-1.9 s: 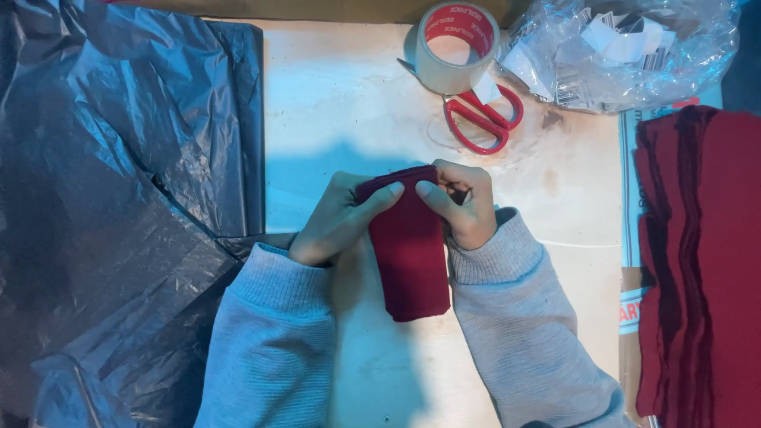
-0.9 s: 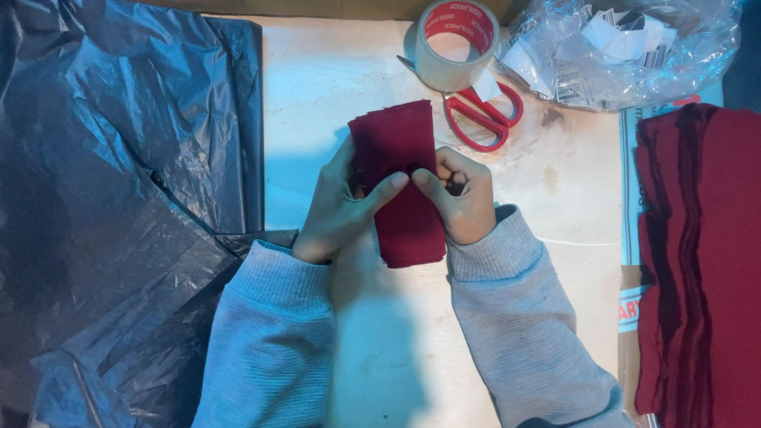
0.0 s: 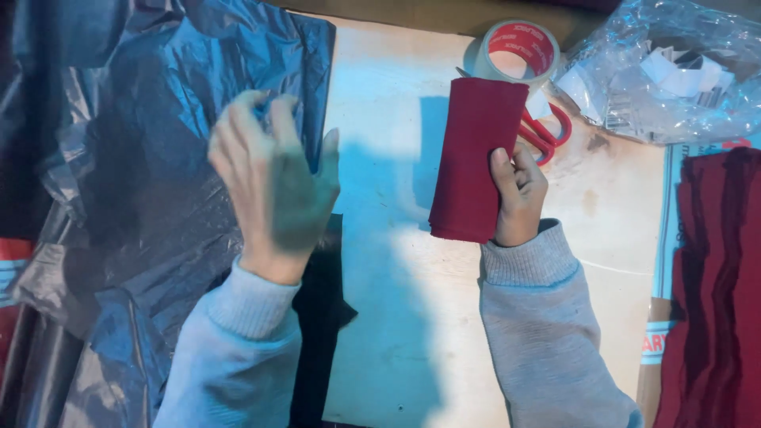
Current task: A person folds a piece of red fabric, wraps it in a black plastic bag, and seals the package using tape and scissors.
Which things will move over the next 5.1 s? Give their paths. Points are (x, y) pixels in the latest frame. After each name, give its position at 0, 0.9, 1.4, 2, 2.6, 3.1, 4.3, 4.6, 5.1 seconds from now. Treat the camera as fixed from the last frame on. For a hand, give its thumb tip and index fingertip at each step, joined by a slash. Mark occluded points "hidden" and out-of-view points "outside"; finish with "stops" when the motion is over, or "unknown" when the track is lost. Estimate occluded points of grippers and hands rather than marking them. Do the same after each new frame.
folded red fabric: (476, 159) (528, 164) (514, 170) (509, 172) (447, 191) (430, 174) stops
black plastic wrapping sheet: (256, 77) (376, 177) (404, 171) (415, 193) (404, 201) (408, 251) (416, 252) (416, 253) (476, 201)
left hand: (336, 125)/(289, 108) (317, 102)/(283, 15) (338, 119)/(322, 83) (388, 126)/(389, 117) (385, 132)/(350, 60) (402, 141)/(400, 110) (430, 168)/(422, 128) stops
right hand: (499, 153)/(489, 145) (561, 150)/(506, 124) (535, 147)/(513, 133) (515, 153)/(509, 161) (455, 185)/(458, 166) (448, 171)/(465, 140) (490, 153)/(514, 125) (488, 153)/(508, 127) (500, 159)/(482, 160)

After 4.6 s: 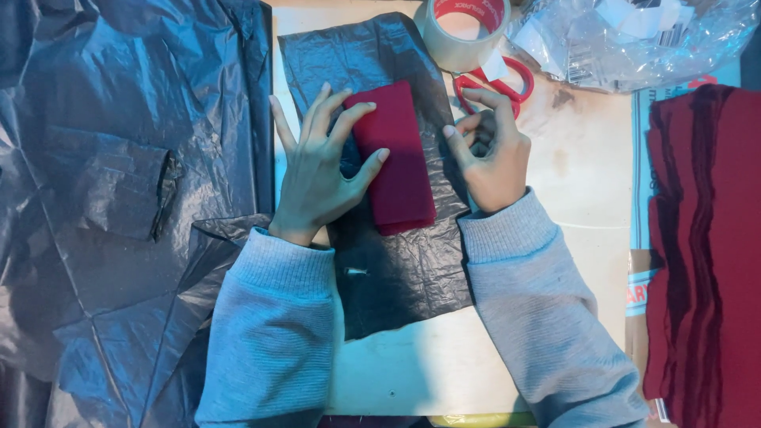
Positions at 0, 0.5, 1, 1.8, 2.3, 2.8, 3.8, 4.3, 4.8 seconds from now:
folded red fabric: (394, 159) (393, 159) (397, 167) (395, 169) (398, 168) (389, 167) (387, 169) (386, 155) (367, 150)
black plastic wrapping sheet: (386, 244) (442, 180) (444, 208) (442, 181) (443, 182) (417, 187) (413, 183) (413, 166) (410, 168)
left hand: (388, 151)/(373, 108) (386, 149)/(373, 108) (393, 158)/(378, 115) (403, 192)/(399, 136) (408, 184)/(397, 126) (405, 182)/(393, 129) (404, 165)/(400, 134) (409, 145)/(383, 116) (387, 133)/(371, 114)
right hand: (449, 128)/(465, 97) (461, 133)/(443, 135) (417, 179)/(441, 143) (440, 101)/(435, 72) (437, 136)/(456, 132) (420, 143)/(406, 137) (407, 251)/(423, 205) (437, 214)/(447, 201) (440, 209)/(446, 214)

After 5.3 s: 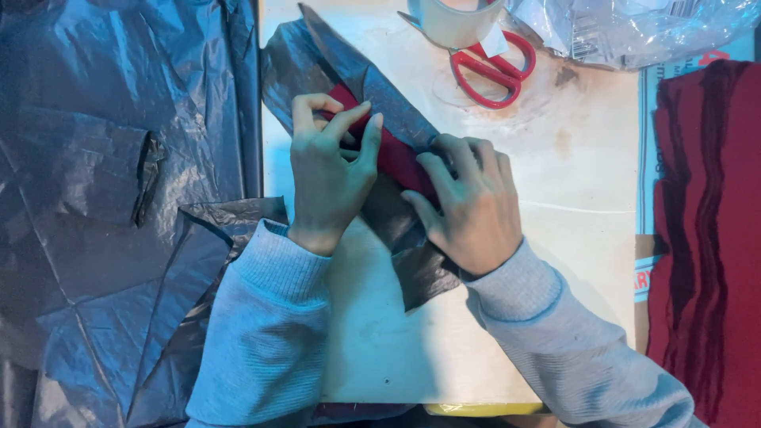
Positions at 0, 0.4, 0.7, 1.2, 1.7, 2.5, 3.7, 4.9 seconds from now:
folded red fabric: (390, 152) (410, 151) (424, 152) (427, 152) (414, 149) (421, 159) (441, 157) (457, 162)
black plastic wrapping sheet: (402, 124) (410, 123) (428, 123) (430, 124) (430, 129) (427, 132) (428, 141) (426, 145)
left hand: (376, 118)/(368, 105) (390, 174)/(373, 130) (388, 173)/(384, 133) (395, 157)/(409, 129) (408, 210)/(413, 126) (389, 164)/(390, 128) (383, 159)/(387, 149) (388, 157)/(388, 150)
right hand: (404, 189)/(421, 156) (464, 166)/(460, 136) (439, 216)/(459, 188) (442, 200)/(459, 206) (459, 145)/(461, 149) (465, 177)/(475, 174) (522, 185)/(517, 163) (534, 185)/(503, 167)

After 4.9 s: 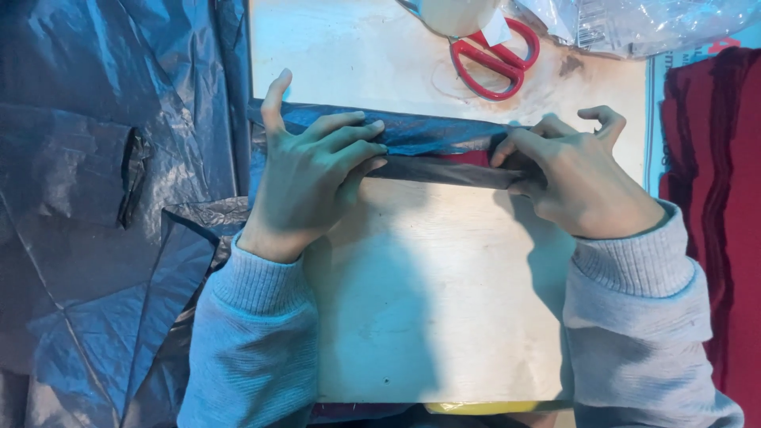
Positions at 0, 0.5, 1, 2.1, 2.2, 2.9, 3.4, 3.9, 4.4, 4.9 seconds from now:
folded red fabric: (458, 158) (456, 153) (456, 150) (360, 165) (358, 164) hidden hidden (409, 127) (415, 144) (420, 146)
black plastic wrapping sheet: (426, 140) (424, 137) (426, 133) (379, 139) (379, 138) (375, 140) (367, 139) (393, 170) (394, 165) (397, 160)
left hand: (386, 154)/(386, 146) (382, 148)/(381, 148) (384, 151)/(385, 148) (312, 178)/(335, 159) (321, 183)/(329, 170) (318, 154)/(308, 160) (319, 124)/(306, 111) (375, 162)/(364, 128) (406, 181)/(385, 130) (420, 189)/(388, 113)
right hand: (536, 181)/(505, 162) (531, 230)/(566, 148) (577, 191)/(594, 158) (392, 160)/(397, 157) (393, 161)/(398, 158) (402, 153)/(407, 143) (395, 160)/(398, 108) (390, 144)/(443, 83) (424, 140)/(456, 80) (444, 153)/(453, 127)

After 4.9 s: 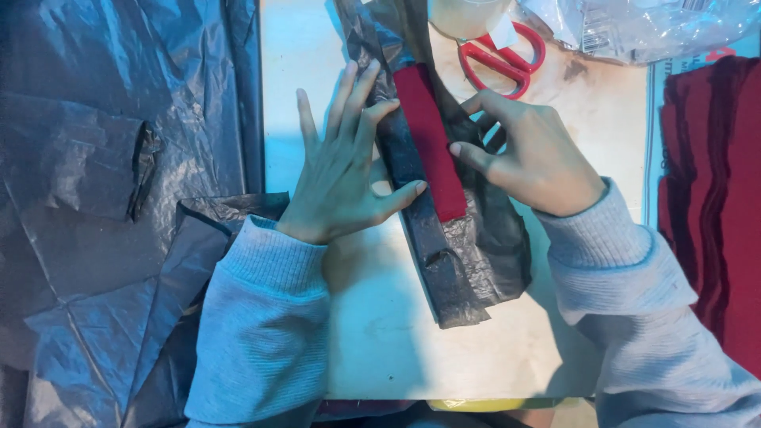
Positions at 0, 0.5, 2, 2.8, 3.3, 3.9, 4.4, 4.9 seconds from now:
folded red fabric: (430, 143) (399, 87) hidden hidden hidden hidden hidden hidden
black plastic wrapping sheet: (407, 157) (407, 155) (415, 145) (413, 138) (409, 135) (410, 133) (410, 140) (415, 145)
left hand: (430, 185)/(400, 109) (428, 184)/(396, 98) (429, 200)/(414, 106) (380, 109)/(377, 73) outside (363, 1)/(341, 39) (389, 53)/(371, 56) (426, 197)/(404, 121)
right hand: (453, 150)/(463, 125) (427, 159)/(420, 128) (432, 186)/(424, 161) (430, 191)/(421, 171) (429, 189)/(423, 172) (430, 187)/(424, 172) (431, 191)/(421, 170) (432, 183)/(422, 166)

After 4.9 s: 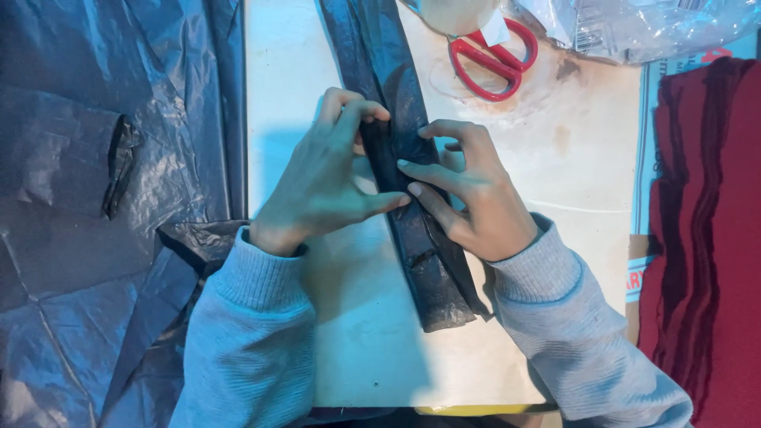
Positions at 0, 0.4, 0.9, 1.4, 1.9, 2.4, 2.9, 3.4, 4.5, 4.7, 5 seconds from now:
folded red fabric: hidden hidden hidden hidden hidden (384, 163) (388, 165) (407, 236) (407, 225) (404, 223) hidden
black plastic wrapping sheet: (398, 145) (397, 149) (399, 148) (396, 132) (400, 143) (412, 158) (414, 163) (406, 159) (400, 155) stops
left hand: (410, 199)/(388, 120) (407, 204)/(393, 124) (396, 213)/(393, 128) (389, 132)/(366, 97) (404, 150)/(399, 138) (392, 147)/(396, 151) (347, 149)/(378, 138) (389, 161)/(393, 121) (388, 151)/(381, 128) (395, 179)/(380, 121) (393, 182)/(383, 117)
right hand: (415, 184)/(406, 166) (411, 184)/(400, 168) (407, 153)/(425, 130) (399, 150)/(417, 114) (415, 134)/(412, 126) (415, 127)/(413, 128) (418, 121)/(416, 125) (411, 125)/(416, 122) (406, 140)/(403, 124) (396, 163)/(397, 127) (395, 171)/(409, 154)

